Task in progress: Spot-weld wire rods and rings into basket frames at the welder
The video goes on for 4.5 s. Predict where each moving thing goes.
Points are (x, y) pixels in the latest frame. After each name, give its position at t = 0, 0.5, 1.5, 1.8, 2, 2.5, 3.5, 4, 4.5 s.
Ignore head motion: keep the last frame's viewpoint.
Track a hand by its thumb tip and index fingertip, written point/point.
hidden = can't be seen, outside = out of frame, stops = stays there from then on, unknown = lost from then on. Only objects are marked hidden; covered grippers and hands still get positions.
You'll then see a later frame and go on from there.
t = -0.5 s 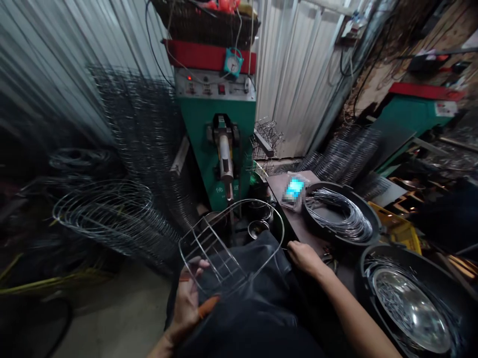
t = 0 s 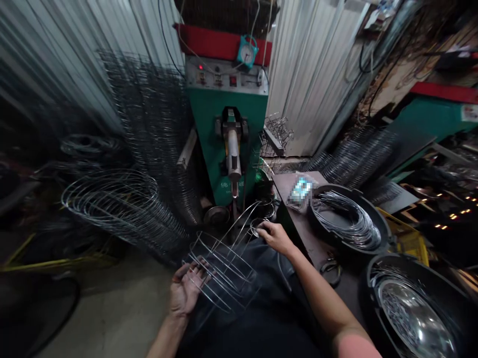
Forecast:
wire basket frame with loop handle: (223, 266) (217, 255) (216, 241) (216, 234) (217, 230) (215, 229) (208, 251) outside hidden
left hand: (187, 266)/(195, 260) (186, 260)/(191, 255) (193, 244)/(194, 240) (193, 235)/(194, 232) (192, 232)/(193, 228) (194, 232)/(193, 231) (190, 258)/(181, 247) outside outside
right hand: (259, 230)/(259, 233) (251, 226)/(253, 230) (242, 207)/(244, 214) (240, 200)/(243, 205) (240, 197)/(242, 202) (239, 224)/(238, 223) (255, 252)/(252, 249) unknown

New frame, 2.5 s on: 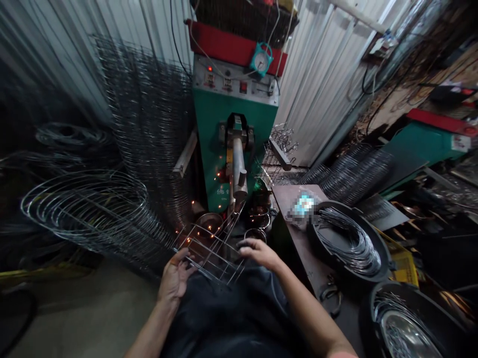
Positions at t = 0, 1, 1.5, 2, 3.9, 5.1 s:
wire basket frame with loop handle: (211, 251) (203, 282) outside hidden hidden hidden
round wire basket frame: hidden hidden outside outside (223, 249) hidden
left hand: (185, 253)/(184, 251) (180, 292)/(170, 274) unknown
right hand: (239, 245)/(237, 243) (255, 278)/(250, 272) unknown

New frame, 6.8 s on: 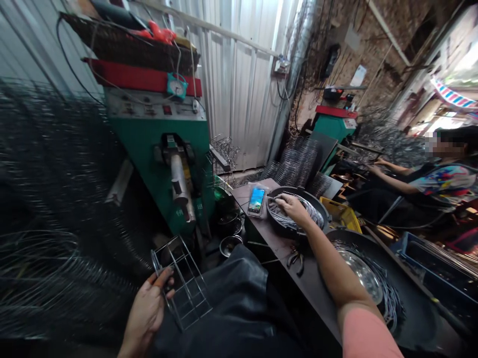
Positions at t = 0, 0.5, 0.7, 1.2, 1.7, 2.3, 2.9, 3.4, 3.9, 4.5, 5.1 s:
round wire basket frame: (181, 282) (160, 256) (171, 252) (174, 249) (177, 251) (174, 252) (177, 244) stops
bent wire loop: (267, 219) (212, 239) (205, 248) (201, 249) (199, 270) (206, 235) (201, 229) (201, 230) (201, 227) stops
left hand: (174, 271)/(169, 269) (152, 252)/(148, 253) (164, 247)/(159, 248) (165, 243)/(161, 247) (173, 246)/(170, 248) (171, 240)/(170, 241) (173, 232)/(172, 235) (176, 230)/(174, 233) stops
right hand: (275, 200)/(273, 202) (232, 231)/(227, 232) (228, 236)/(225, 239) (219, 241)/(219, 245) (207, 257)/(201, 256) (217, 224)/(216, 223) (211, 211)/(209, 212) (211, 215)/(210, 217) (211, 213)/(210, 215) (210, 213)/(210, 214) (217, 213)/(213, 213)

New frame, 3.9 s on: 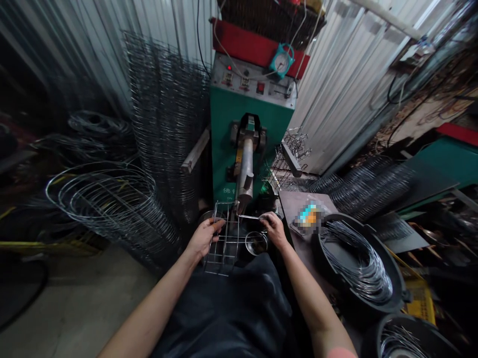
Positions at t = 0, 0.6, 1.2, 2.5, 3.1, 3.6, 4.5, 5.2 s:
round wire basket frame: (223, 239) (222, 237) (222, 239) (225, 233) (224, 231) stops
left hand: (227, 222)/(222, 222) (227, 220)/(222, 220) (228, 221)/(223, 221) (226, 218)/(222, 217) (226, 215)/(222, 215) (227, 210)/(222, 211) (228, 210)/(223, 210) (229, 214)/(224, 212)
right hand: (261, 219)/(260, 220) (261, 218)/(259, 218) (267, 221)/(263, 219) (253, 222)/(250, 222) (253, 218)/(251, 219) (253, 213)/(251, 215) (254, 214)/(252, 216) (252, 219)/(251, 218)

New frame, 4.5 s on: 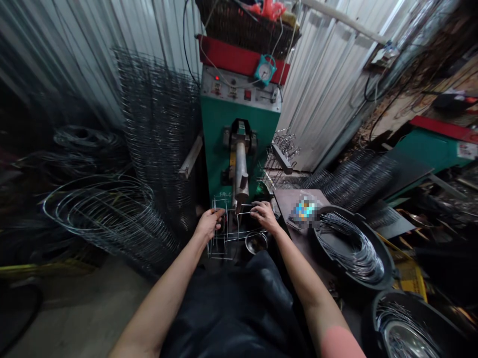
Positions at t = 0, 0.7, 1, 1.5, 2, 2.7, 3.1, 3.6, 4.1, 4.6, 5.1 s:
round wire basket frame: (223, 229) (224, 228) (219, 244) (223, 297) (233, 291) (228, 272) (224, 266) (221, 260) (227, 249) (229, 241) (230, 237)
bent wire loop: (245, 223) (245, 220) (246, 238) (263, 235) (269, 265) (269, 258) (253, 258) (245, 251) (246, 238) (246, 230) (245, 225)
left hand: (227, 210)/(222, 211) (228, 213)/(223, 212) (216, 236)/(211, 234) (192, 275)/(194, 272) (204, 285)/(200, 265) (228, 307)/(221, 290) (219, 275)/(213, 263) (214, 262)/(208, 254) (222, 243)/(216, 240) (222, 234)/(217, 234) (224, 226)/(219, 227)
right hand: (251, 212)/(249, 214) (250, 217)/(249, 216) (253, 236)/(251, 229) (260, 347)/(251, 329) (250, 285)/(249, 286) (239, 244)/(239, 251) (253, 243)/(253, 235) (250, 248)/(249, 243) (248, 231)/(252, 231) (248, 223)/(253, 224) (247, 216)/(251, 218)

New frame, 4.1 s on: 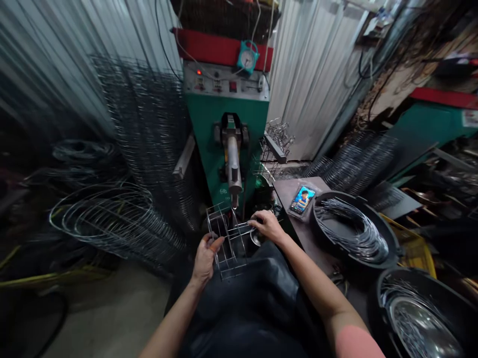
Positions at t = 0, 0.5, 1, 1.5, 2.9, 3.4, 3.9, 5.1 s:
round wire basket frame: (228, 242) (230, 234) (230, 230) (229, 228) (226, 224) (228, 223) (226, 224) (215, 268)
bent wire loop: (245, 230) (245, 222) (244, 217) (245, 215) (243, 213) (244, 211) (244, 212) (254, 220)
left hand: (222, 237)/(216, 234) (221, 228)/(218, 228) (222, 221)/(219, 222) (220, 217)/(219, 219) (219, 212)/(217, 214) (219, 210)/(219, 211) (220, 209)/(218, 210) (177, 255)/(194, 252)
right hand: (247, 223)/(251, 222) (247, 215)/(252, 216) (245, 208)/(250, 211) (243, 205)/(247, 207) (243, 208)/(247, 209) (243, 204)/(246, 205) (243, 204)/(247, 206) (278, 225)/(271, 220)

